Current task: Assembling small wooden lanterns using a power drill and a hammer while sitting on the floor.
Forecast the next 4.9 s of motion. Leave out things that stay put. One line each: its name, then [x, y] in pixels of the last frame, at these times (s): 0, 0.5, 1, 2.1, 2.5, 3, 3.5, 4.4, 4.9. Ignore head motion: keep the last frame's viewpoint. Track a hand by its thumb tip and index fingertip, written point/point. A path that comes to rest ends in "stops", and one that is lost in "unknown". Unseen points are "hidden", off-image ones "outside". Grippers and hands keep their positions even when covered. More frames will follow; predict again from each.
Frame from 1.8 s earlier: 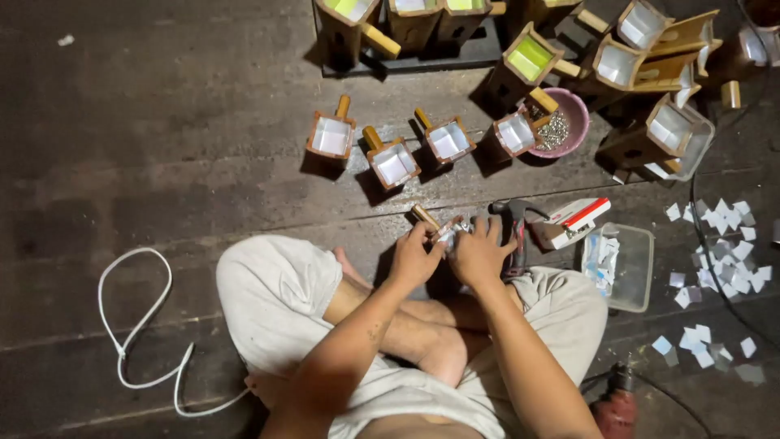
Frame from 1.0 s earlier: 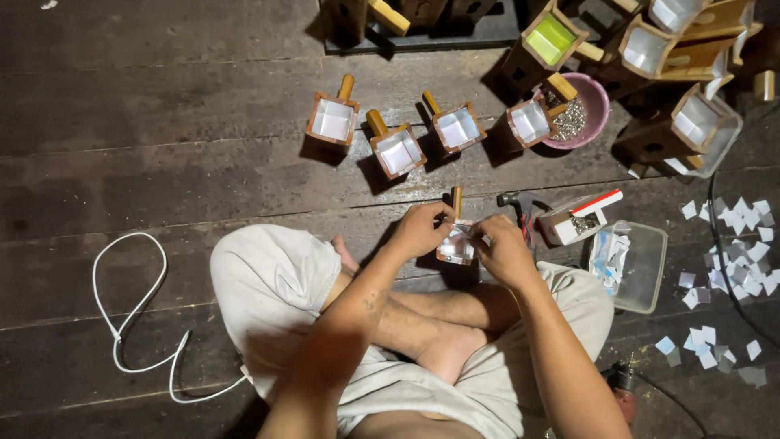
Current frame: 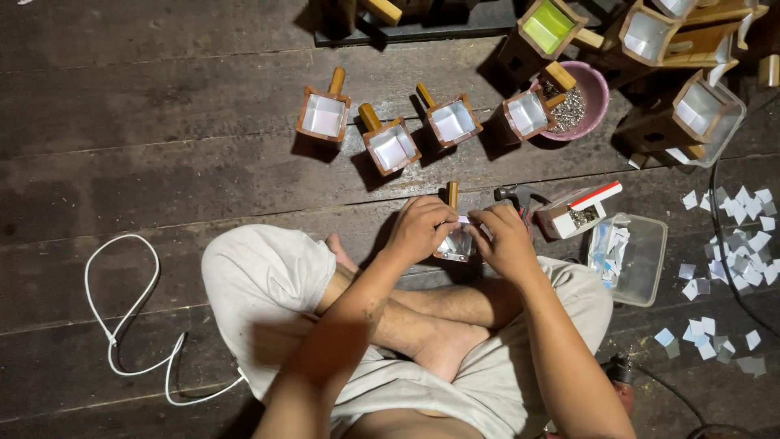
red power drill: [622, 395] [622, 395] [622, 395] [622, 395] [622, 395] [622, 395] [612, 419] outside [539, 231]
left hand: [455, 224]/[455, 225] [450, 220]/[455, 212] [452, 224]/[457, 205] [457, 225]/[463, 208] [458, 225]/[464, 211] stops
right hand: [469, 227]/[470, 218] [465, 224]/[465, 218] [463, 226]/[467, 221] [472, 223]/[473, 220] [471, 223]/[470, 219] [657, 361]/[666, 360] [604, 429]/[583, 425] outside [625, 316]/[669, 248]

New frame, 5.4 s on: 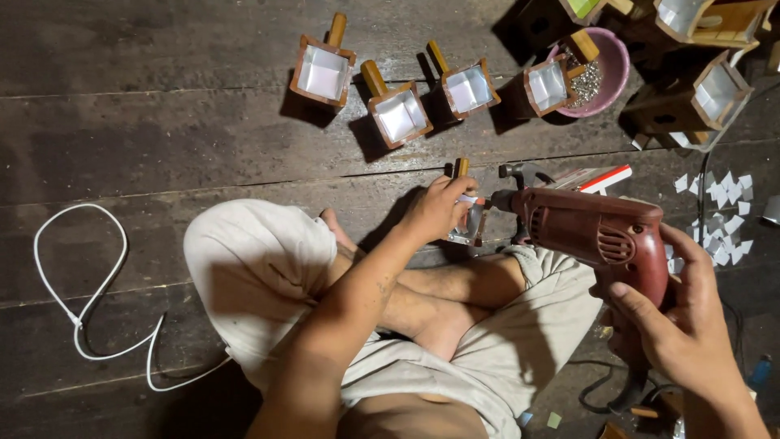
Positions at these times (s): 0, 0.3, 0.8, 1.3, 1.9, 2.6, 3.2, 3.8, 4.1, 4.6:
left hand: [465, 207]/[473, 188] [467, 206]/[473, 189] [467, 205]/[473, 190] [467, 202]/[474, 189] [468, 203]/[472, 191] [473, 202]/[472, 192] [472, 203]/[468, 194] [455, 202]/[459, 180] stops
right hand: [621, 296]/[661, 229] [611, 295]/[648, 226] [610, 294]/[645, 225] [603, 291]/[639, 223] [604, 294]/[641, 225] [601, 292]/[628, 208] [593, 286]/[621, 208] [595, 291]/[630, 223] [591, 290]/[628, 224] [588, 292]/[628, 226]

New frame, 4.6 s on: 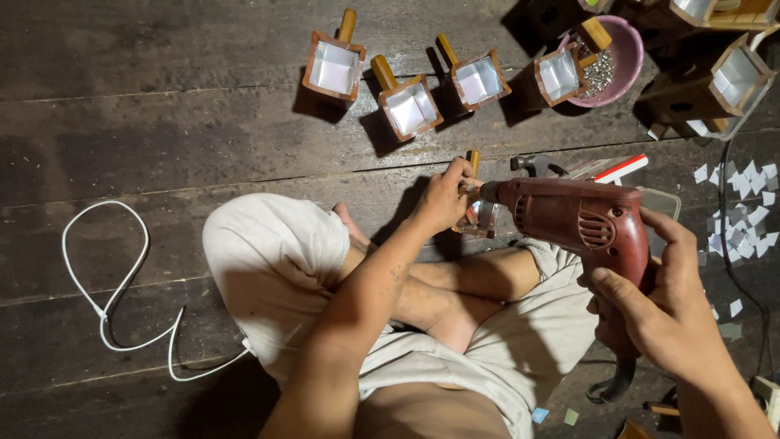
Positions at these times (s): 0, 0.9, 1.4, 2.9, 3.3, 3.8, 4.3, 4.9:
red power drill: [581, 218] [578, 217] [574, 219] [585, 401] [638, 400] stops
red and white cardboard nail box: [613, 169] [613, 169] [613, 169] [613, 169] [613, 191] [606, 181] [599, 182] [616, 189]
left hand: [466, 194]/[469, 174] [474, 191]/[469, 177] [474, 190]/[469, 178] [474, 197]/[473, 188] [478, 193]/[480, 185] stops
right hand: [602, 280]/[642, 213] [599, 281]/[642, 216] [595, 276]/[637, 217] [582, 374]/[585, 379] [587, 215]/[596, 197] [584, 188]/[582, 184] [581, 191]/[585, 185] [541, 196]/[545, 191]

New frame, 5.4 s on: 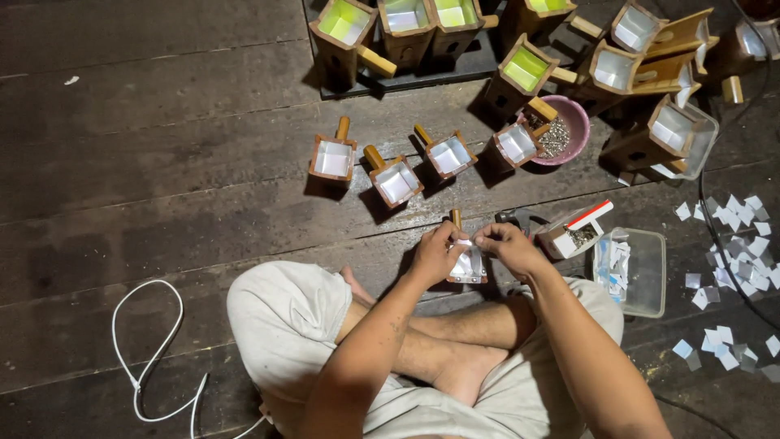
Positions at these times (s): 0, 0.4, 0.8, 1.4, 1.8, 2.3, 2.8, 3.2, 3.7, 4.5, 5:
claw hammer with red and black handle: [514, 219] [514, 219] [514, 219] [516, 233] [521, 245] [495, 257] [501, 244] [504, 251] [527, 233] [495, 254] [495, 254]
right hand: [477, 241]/[476, 239] [478, 239]/[478, 241] [476, 240]/[491, 222] [513, 247]/[524, 246] [509, 277]/[534, 250] [497, 296]/[508, 278] [501, 293]/[507, 271] [502, 295]/[506, 258] [514, 256]/[530, 229] [569, 247]/[579, 243] [575, 246]/[587, 247]

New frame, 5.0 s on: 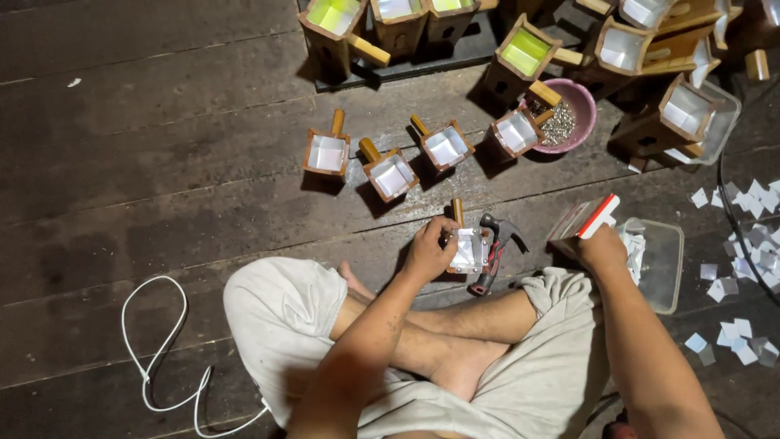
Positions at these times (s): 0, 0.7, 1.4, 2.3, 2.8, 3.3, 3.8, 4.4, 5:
claw hammer with red and black handle: [496, 248] [496, 248] [496, 248] [496, 248] [496, 248] [504, 231] [485, 253] [479, 245] [488, 246]
right hand: [580, 235]/[594, 237] [597, 236]/[602, 229] [506, 240]/[511, 229] [464, 232]/[464, 230] [462, 231]/[479, 219] [495, 246]/[506, 246] [480, 281]/[493, 267] [472, 277]/[483, 262] [476, 275]/[489, 259]

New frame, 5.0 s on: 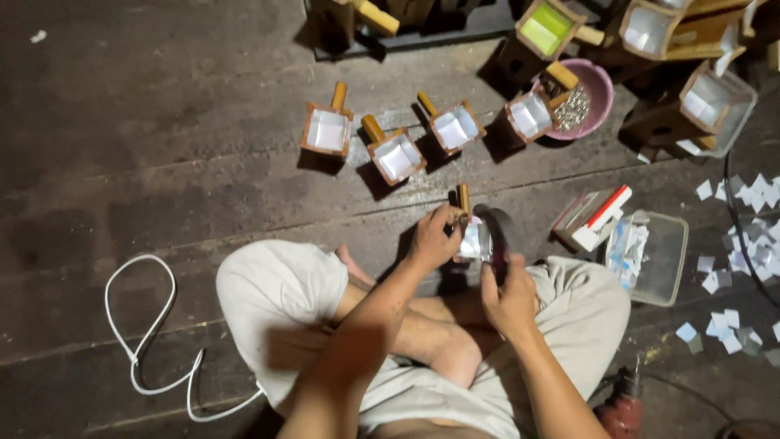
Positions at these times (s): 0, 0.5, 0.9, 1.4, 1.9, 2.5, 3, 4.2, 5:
claw hammer with red and black handle: [496, 239] [494, 238] [496, 250] [526, 217] stops
left hand: [458, 226]/[449, 227] [459, 229]/[445, 229] [460, 230]/[450, 229] [457, 227]/[460, 215] [445, 231]/[440, 215] [451, 240]/[449, 218] [446, 232]/[451, 218] stops
right hand: [482, 267]/[495, 251] [480, 270]/[495, 252] [486, 271]/[498, 248] [517, 218]/[534, 206] [467, 233]/[461, 228] [467, 239]/[461, 231] [475, 229]/[477, 224] [475, 240]/[476, 236] [483, 244]/[475, 231]

